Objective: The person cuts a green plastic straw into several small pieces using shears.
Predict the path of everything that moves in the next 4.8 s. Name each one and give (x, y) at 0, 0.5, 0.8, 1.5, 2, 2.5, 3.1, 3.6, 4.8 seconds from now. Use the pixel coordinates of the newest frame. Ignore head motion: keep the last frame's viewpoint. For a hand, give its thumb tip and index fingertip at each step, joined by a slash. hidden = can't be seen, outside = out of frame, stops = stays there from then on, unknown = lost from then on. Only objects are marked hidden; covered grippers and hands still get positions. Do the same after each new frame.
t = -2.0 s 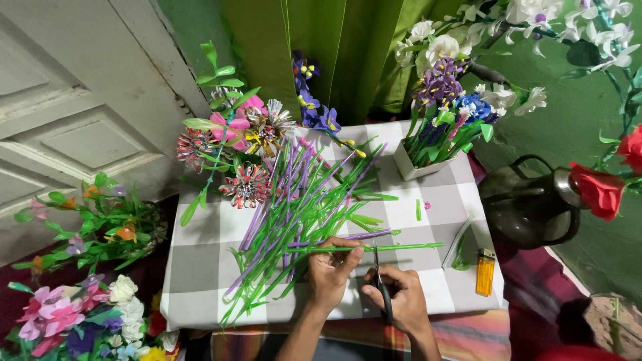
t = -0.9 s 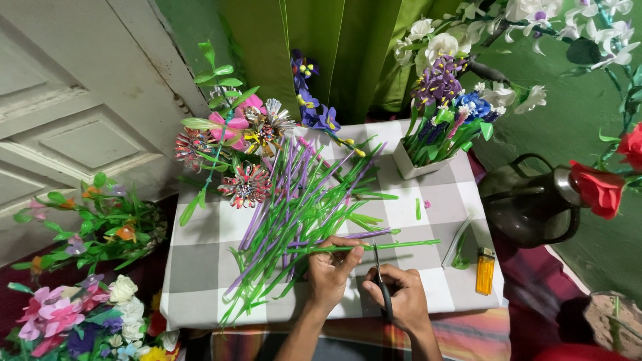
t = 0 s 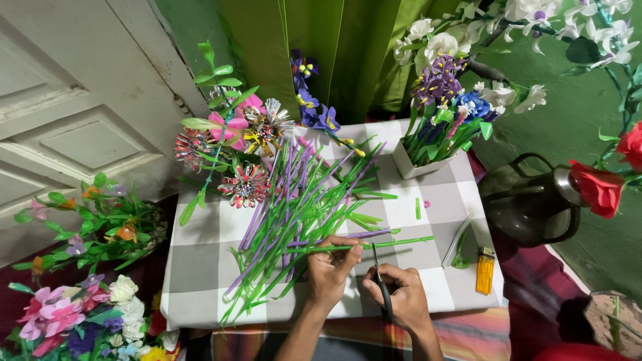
green plastic straw: (345, 248) (340, 256) (337, 258) (328, 265) (322, 275) stops
green plastic straw segment: (405, 242) (399, 242) (398, 244) (391, 240) (384, 231) stops
left hand: (360, 249)/(357, 246) (354, 252)/(370, 237) (347, 255)/(378, 244) (349, 258)/(377, 256) (351, 256)/(370, 258) (350, 259)/(378, 256) stops
right hand: (362, 281)/(367, 287) (358, 286)/(365, 291) (354, 292)/(361, 293) (352, 298)/(359, 296) (358, 301)/(359, 295) (367, 303)/(359, 296) (368, 298)/(354, 288) (368, 295)/(356, 290) (361, 292)/(358, 293)

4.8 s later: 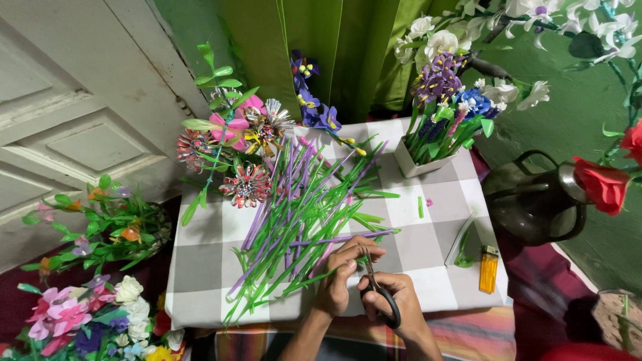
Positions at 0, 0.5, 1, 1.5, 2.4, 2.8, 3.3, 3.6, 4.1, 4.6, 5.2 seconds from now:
black-handled shears: (373, 284) (372, 283) (403, 284) (401, 249) (437, 234) (428, 227) (460, 207) (450, 197) (458, 201) (473, 233) (407, 246)
green plastic straw: (323, 277) (323, 275) (326, 279) (373, 292) (461, 224) (470, 222) (472, 202) (473, 204) (460, 208) stops
green plastic straw segment: (385, 233) (385, 233) (385, 233) (387, 257) (464, 222) (471, 203) (502, 205) (481, 203) (467, 210) stops
short green straw snippet: (420, 207) (420, 207) (420, 207) (420, 207) (420, 207) (420, 207) (420, 207) (420, 207) hidden hidden (250, 239)
left hand: (353, 262)/(383, 256) (351, 260)/(382, 253) (348, 259)/(379, 248) (360, 275)/(391, 273) (396, 248)/(388, 257) (397, 251)/(387, 255) (409, 225)/(402, 233) (430, 230)/(420, 228) (413, 196)/(417, 180) (405, 194)/(405, 197) (258, 234)/(261, 228)
right hand: (363, 293)/(361, 294) (361, 292)/(360, 293) (401, 294)/(388, 276) (381, 248)/(386, 239) (421, 230)/(433, 220) (417, 223)/(428, 213) (447, 208)/(458, 198) (443, 205)/(447, 195) (442, 201)/(455, 194) (453, 227)/(469, 217) (388, 248)/(400, 228)

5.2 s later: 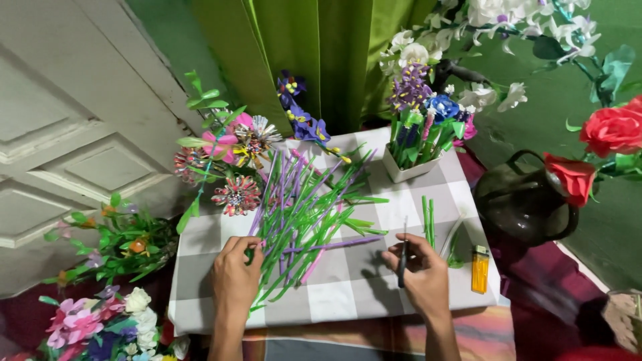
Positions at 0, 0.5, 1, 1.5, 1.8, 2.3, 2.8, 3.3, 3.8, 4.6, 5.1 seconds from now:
black-handled shears: (403, 256) (382, 260) (396, 268) (420, 240) (418, 245) (417, 249) (423, 250) (385, 270) (389, 277) (424, 242) (422, 241)
long green plastic straw: hidden hidden (348, 254) (377, 245) (378, 248) (377, 250) (372, 256) (342, 269) (344, 263) (369, 283) (377, 273)
left hand: (258, 249)/(260, 244) (303, 257)/(299, 250) (344, 257)/(347, 258) (377, 245)/(377, 246) (379, 246)/(380, 246) (377, 250)/(380, 249) (373, 253)/(378, 244) (370, 249)/(371, 244) (375, 255)/(376, 246) (383, 279)/(372, 293) (384, 266)/(387, 271)
right hand: (384, 258)/(396, 237) (367, 261)/(378, 241) (372, 269)/(381, 249) (390, 239)/(410, 217) (389, 244)/(408, 222) (389, 248)/(407, 232) (396, 254)/(411, 228) (380, 289)/(391, 268) (402, 303)/(387, 277) (403, 250)/(414, 228) (401, 251)/(410, 230)

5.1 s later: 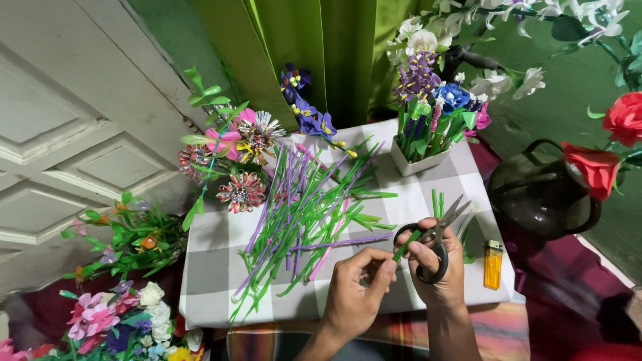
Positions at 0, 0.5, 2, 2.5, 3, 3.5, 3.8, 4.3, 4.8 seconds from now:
black-handled shears: (433, 237) (430, 254) (432, 280) (401, 269) (377, 263) (370, 251) (403, 261) (410, 261) (410, 262)
long green plastic straw: (386, 269) (382, 267) (388, 270) (368, 276) (349, 271) (351, 278) (358, 276) (363, 278) (369, 280)
left hand: (393, 263)/(396, 267) (390, 262)/(390, 268) (393, 261)/(396, 257) (367, 249)/(374, 245) (372, 247)/(371, 241) (343, 232)/(349, 238) (376, 248)/(381, 241) (374, 270)/(375, 271) (379, 273)/(379, 274)
right hand: (411, 247)/(421, 225) (403, 256)/(423, 238) (411, 262)/(435, 269) (378, 287)/(404, 267) (370, 293)/(382, 270) (390, 262)/(407, 225) (394, 248)/(379, 237) (395, 271)/(393, 276) (389, 274)/(387, 269)

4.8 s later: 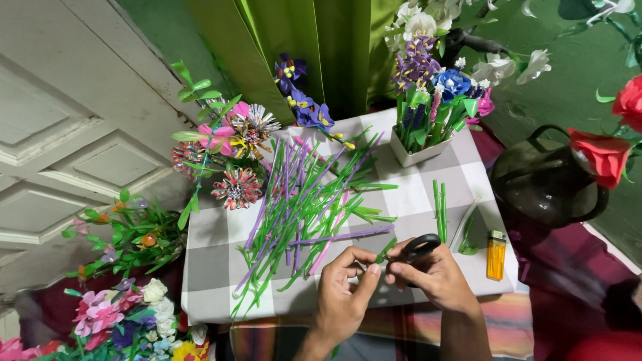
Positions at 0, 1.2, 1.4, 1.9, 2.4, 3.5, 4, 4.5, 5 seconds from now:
black-handled shears: (411, 254) (416, 259) (406, 253) (405, 253) (410, 257) (406, 264) (413, 263) (421, 266) (427, 285)
long green plastic straw: (369, 273) (358, 282) (361, 284) (367, 277) (365, 284) (357, 290) (367, 281) (367, 277) (365, 288)
left hand: (379, 266)/(379, 267) (365, 257)/(364, 254) (371, 259)/(368, 258) (378, 264)/(375, 262) (376, 261)/(376, 263) (375, 269)/(371, 262) (378, 271)/(382, 261) (382, 274)/(381, 267) (378, 270)/(377, 263)
right hand: (390, 267)/(388, 261) (394, 260)/(391, 258) (386, 264)/(379, 248) (386, 260)/(383, 266) (387, 266)/(383, 257) (384, 279)/(383, 271) (383, 271)/(393, 271) (383, 268)/(390, 266) (390, 269)/(386, 264)

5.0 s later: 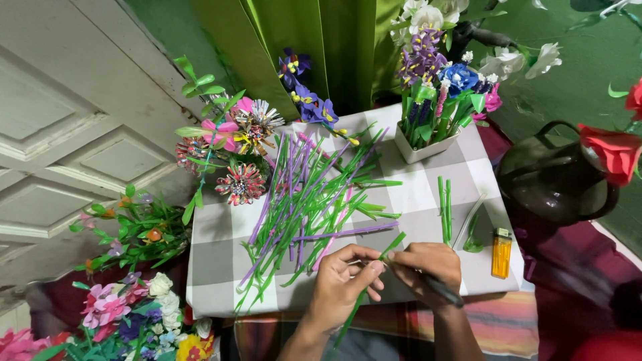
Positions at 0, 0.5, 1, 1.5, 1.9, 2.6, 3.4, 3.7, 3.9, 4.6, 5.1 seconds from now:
black-handled shears: (431, 283) (425, 298) (431, 302) (432, 278) (427, 279) (432, 279) (428, 278) (429, 281) (429, 281) (427, 271) (428, 271)
long green plastic straw: (368, 285) (376, 284) (373, 285) (362, 273) (364, 279) (372, 275) stops
left hand: (381, 267)/(381, 260) (385, 265)/(385, 259) (383, 268)/(387, 262) (383, 266)/(380, 254) (388, 270)/(383, 261) (388, 272)/(384, 264) (390, 271)/(384, 265) (387, 272)/(385, 270) stops
right hand: (394, 266)/(389, 261) (391, 267)/(396, 261) (393, 273)/(392, 266) (398, 267)/(402, 273) (392, 266)/(380, 259) (396, 275)/(398, 256) (392, 270)/(393, 265) (393, 274)/(393, 262) (396, 275)/(398, 267) (389, 269)/(393, 265) (393, 269)/(401, 270)

